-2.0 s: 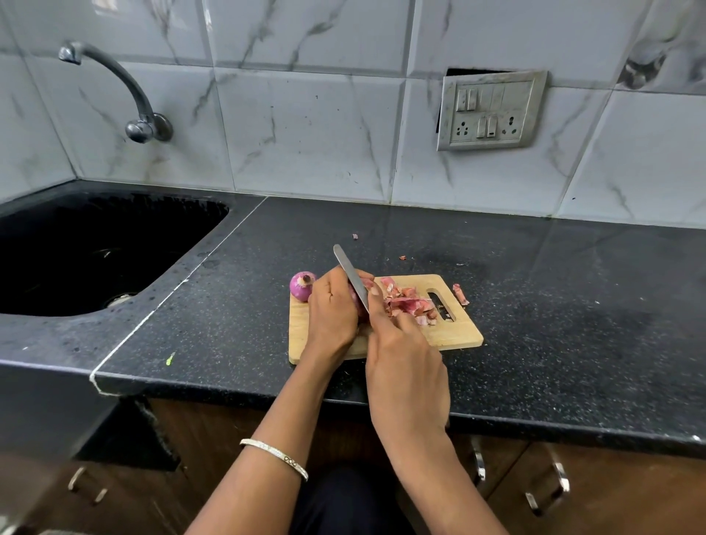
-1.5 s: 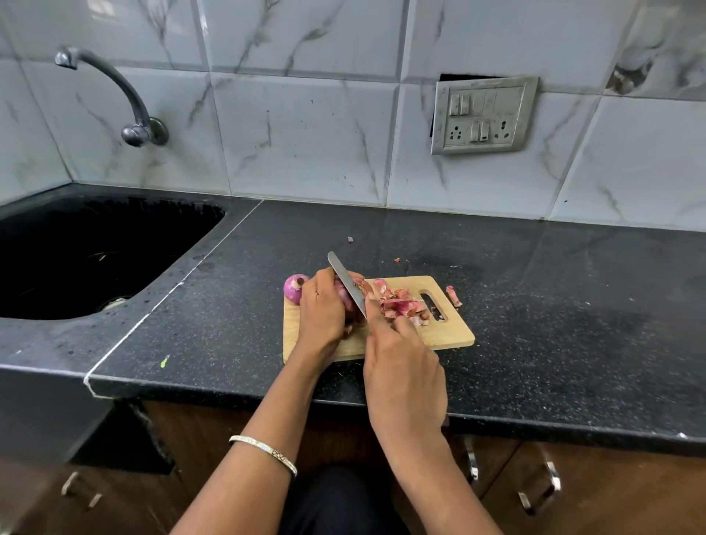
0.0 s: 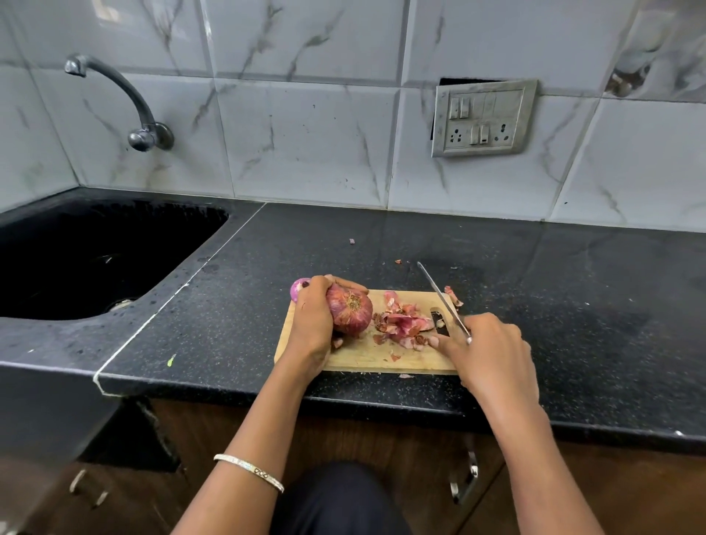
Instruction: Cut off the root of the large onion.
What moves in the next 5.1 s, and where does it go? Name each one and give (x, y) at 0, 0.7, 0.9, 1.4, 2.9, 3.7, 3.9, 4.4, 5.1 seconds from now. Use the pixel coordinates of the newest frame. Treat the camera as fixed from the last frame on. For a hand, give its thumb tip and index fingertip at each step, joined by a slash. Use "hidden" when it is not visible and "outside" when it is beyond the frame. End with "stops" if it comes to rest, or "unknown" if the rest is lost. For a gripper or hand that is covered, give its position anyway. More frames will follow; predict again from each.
large red onion: (349, 309) (357, 297) (354, 297) (353, 299) (353, 295) (354, 299) stops
black-handled knife: (463, 329) (390, 343) (383, 346) (374, 337) (372, 312) (377, 327) (380, 327) (380, 341) (389, 336)
left hand: (327, 281)/(363, 294) (337, 262)/(360, 277) (333, 265)/(356, 277) (338, 274)/(365, 279) (341, 272)/(362, 285) (332, 272)/(352, 280) (334, 274)/(357, 280) (334, 274)/(360, 280) (336, 275)/(364, 280)
right hand: (429, 330)/(453, 327) (390, 307)/(395, 265) (384, 310)/(388, 268) (378, 301)/(383, 262) (374, 327)/(379, 265) (376, 311)/(378, 266) (379, 313)/(381, 267) (376, 311)/(377, 268) (384, 305)/(387, 263)

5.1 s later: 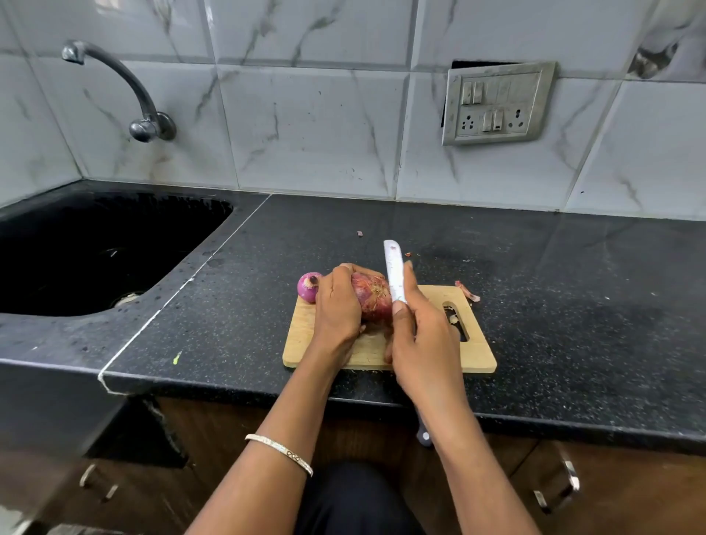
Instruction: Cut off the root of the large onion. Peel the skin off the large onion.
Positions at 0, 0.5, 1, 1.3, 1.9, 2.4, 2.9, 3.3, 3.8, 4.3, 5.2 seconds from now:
black-handled knife: (405, 335) (404, 333) (396, 333) (419, 328) (471, 308) (500, 348) stops
left hand: (346, 269)/(374, 275) (346, 269)/(372, 277) (346, 267)/(371, 273) (344, 267)/(379, 274) (345, 252)/(373, 270) (358, 252)/(380, 269) (356, 258)/(380, 264) (351, 267)/(377, 263) (353, 271)/(381, 268) (361, 264)/(380, 282) (373, 250)/(392, 272)
right hand: (396, 301)/(400, 257) (398, 300)/(400, 254) (388, 300)/(390, 253) (413, 293)/(419, 248) (464, 297)/(459, 283) (426, 259)/(420, 263) (398, 274)/(397, 280) (421, 269)/(416, 276) (388, 283)/(394, 269) (400, 284)/(394, 286) (391, 289)/(391, 290)

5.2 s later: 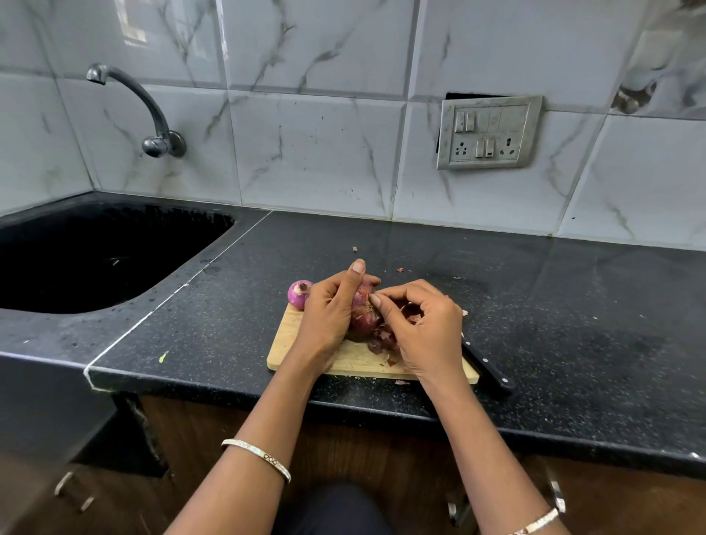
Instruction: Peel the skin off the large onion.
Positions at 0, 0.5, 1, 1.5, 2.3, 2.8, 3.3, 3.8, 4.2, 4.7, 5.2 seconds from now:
large red onion: (363, 311) (359, 304) (358, 299) (367, 295) (374, 284) (370, 289) (372, 290) (369, 290) (372, 294) (373, 293) (366, 289)
left hand: (360, 258)/(379, 280) (340, 260)/(380, 287) (341, 252)/(363, 279) (371, 279)/(368, 279) (367, 276)/(374, 274) (371, 278)/(378, 271) (372, 279)/(376, 272) (364, 274)/(368, 274) (369, 280)/(371, 275) (363, 275)/(375, 277) (350, 269)/(364, 280)
right hand: (376, 296)/(376, 296) (380, 289)/(377, 295) (384, 286)/(382, 274) (394, 291)/(389, 283) (368, 298)/(385, 264) (391, 287)/(393, 273) (398, 287)/(395, 279) (382, 292)/(385, 276) (397, 288)/(393, 288) (408, 282)/(407, 282) (419, 282)/(417, 277)

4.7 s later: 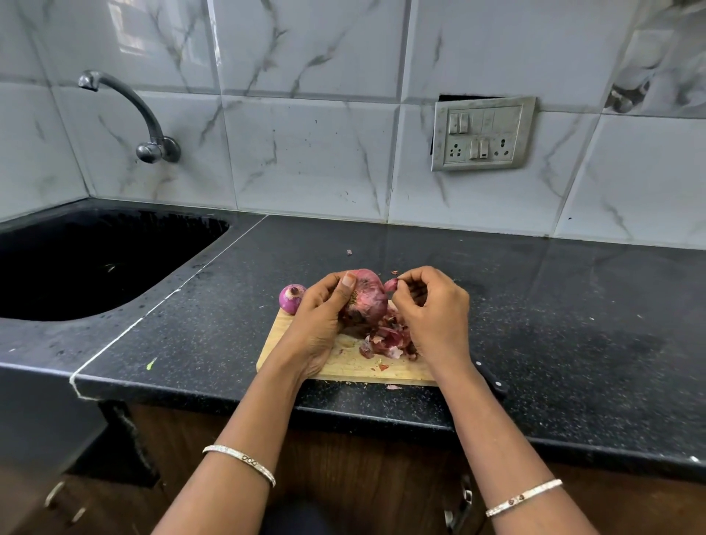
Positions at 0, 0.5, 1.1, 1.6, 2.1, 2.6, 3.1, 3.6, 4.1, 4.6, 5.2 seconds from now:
large red onion: (364, 296) (358, 293) (357, 287) (356, 286) (349, 286) (346, 289) (351, 292) (360, 291) (355, 288) (361, 295) (350, 296)
left hand: (353, 278)/(367, 280) (341, 272)/(356, 283) (362, 288)/(368, 285) (361, 285)/(365, 280) (362, 285)/(349, 271) (344, 274)/(343, 278) (343, 278)/(358, 283) (358, 275)/(369, 281) (353, 282)/(362, 278) (345, 284)/(356, 279) (374, 295)/(353, 282)
right hand: (400, 285)/(399, 285) (411, 284)/(409, 280) (357, 312)/(377, 286) (361, 307)/(377, 291) (374, 296)/(379, 299) (391, 286)/(397, 285) (377, 296)/(374, 287) (390, 289)/(387, 290) (385, 292)/(378, 287) (392, 295)/(387, 289) (396, 284)/(394, 276)

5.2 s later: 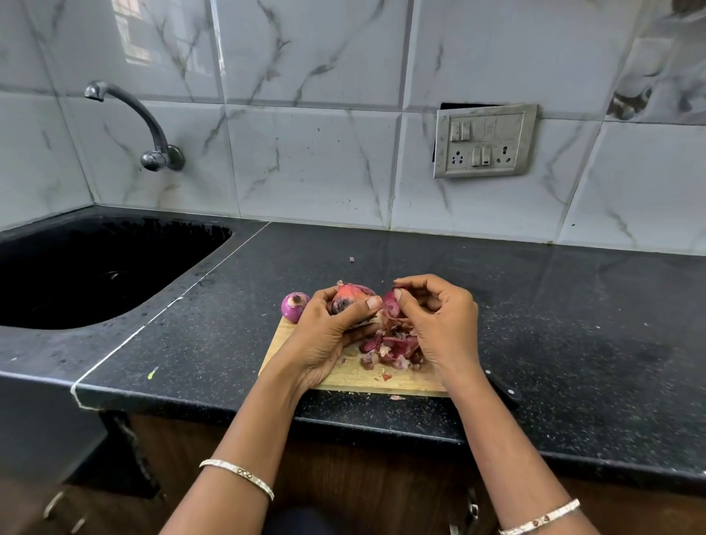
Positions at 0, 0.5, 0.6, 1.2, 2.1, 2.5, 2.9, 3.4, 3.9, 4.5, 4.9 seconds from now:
large red onion: (353, 304) (360, 305) (357, 303) (364, 304) (375, 295) (360, 301) (365, 302) (369, 306) (359, 291) stops
left hand: (376, 304)/(355, 290) (383, 314)/(354, 286) (382, 314)/(352, 285) (386, 336)/(361, 288) (389, 320)/(383, 289) (369, 304)/(351, 279) (378, 312)/(372, 283) (369, 306)/(368, 283) (347, 291)/(355, 289) (344, 288)/(351, 293) (357, 288)/(368, 295)
right hand: (399, 293)/(397, 285) (384, 287)/(389, 281) (381, 286)/(382, 283) (368, 303)/(378, 290) (381, 286)/(387, 278) (394, 290)/(391, 274) (378, 303)/(374, 278) (399, 289)/(393, 291) (411, 294)/(404, 299) (420, 286)/(415, 289) (368, 312)/(380, 287)

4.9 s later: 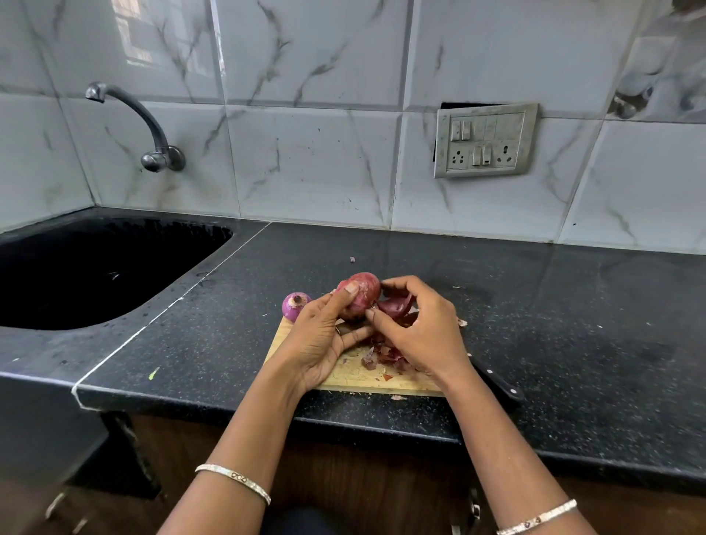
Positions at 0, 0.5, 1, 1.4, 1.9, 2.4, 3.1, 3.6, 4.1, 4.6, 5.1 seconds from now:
left hand: (358, 288)/(369, 295) (352, 281)/(367, 291) (356, 290)/(351, 283) (379, 327)/(361, 281) (378, 328)/(361, 283) (379, 331)/(361, 284) (374, 319)/(361, 280) (381, 325)/(368, 281) (382, 327)/(360, 283) (386, 330)/(354, 286) (381, 333)/(349, 291)
right hand: (369, 311)/(381, 287) (377, 303)/(379, 307) (385, 307)/(390, 279) (369, 297)/(370, 280) (370, 295)/(371, 284) (373, 302)/(372, 287) (377, 309)/(373, 278) (381, 290)/(382, 282) (383, 302)/(376, 280) stops

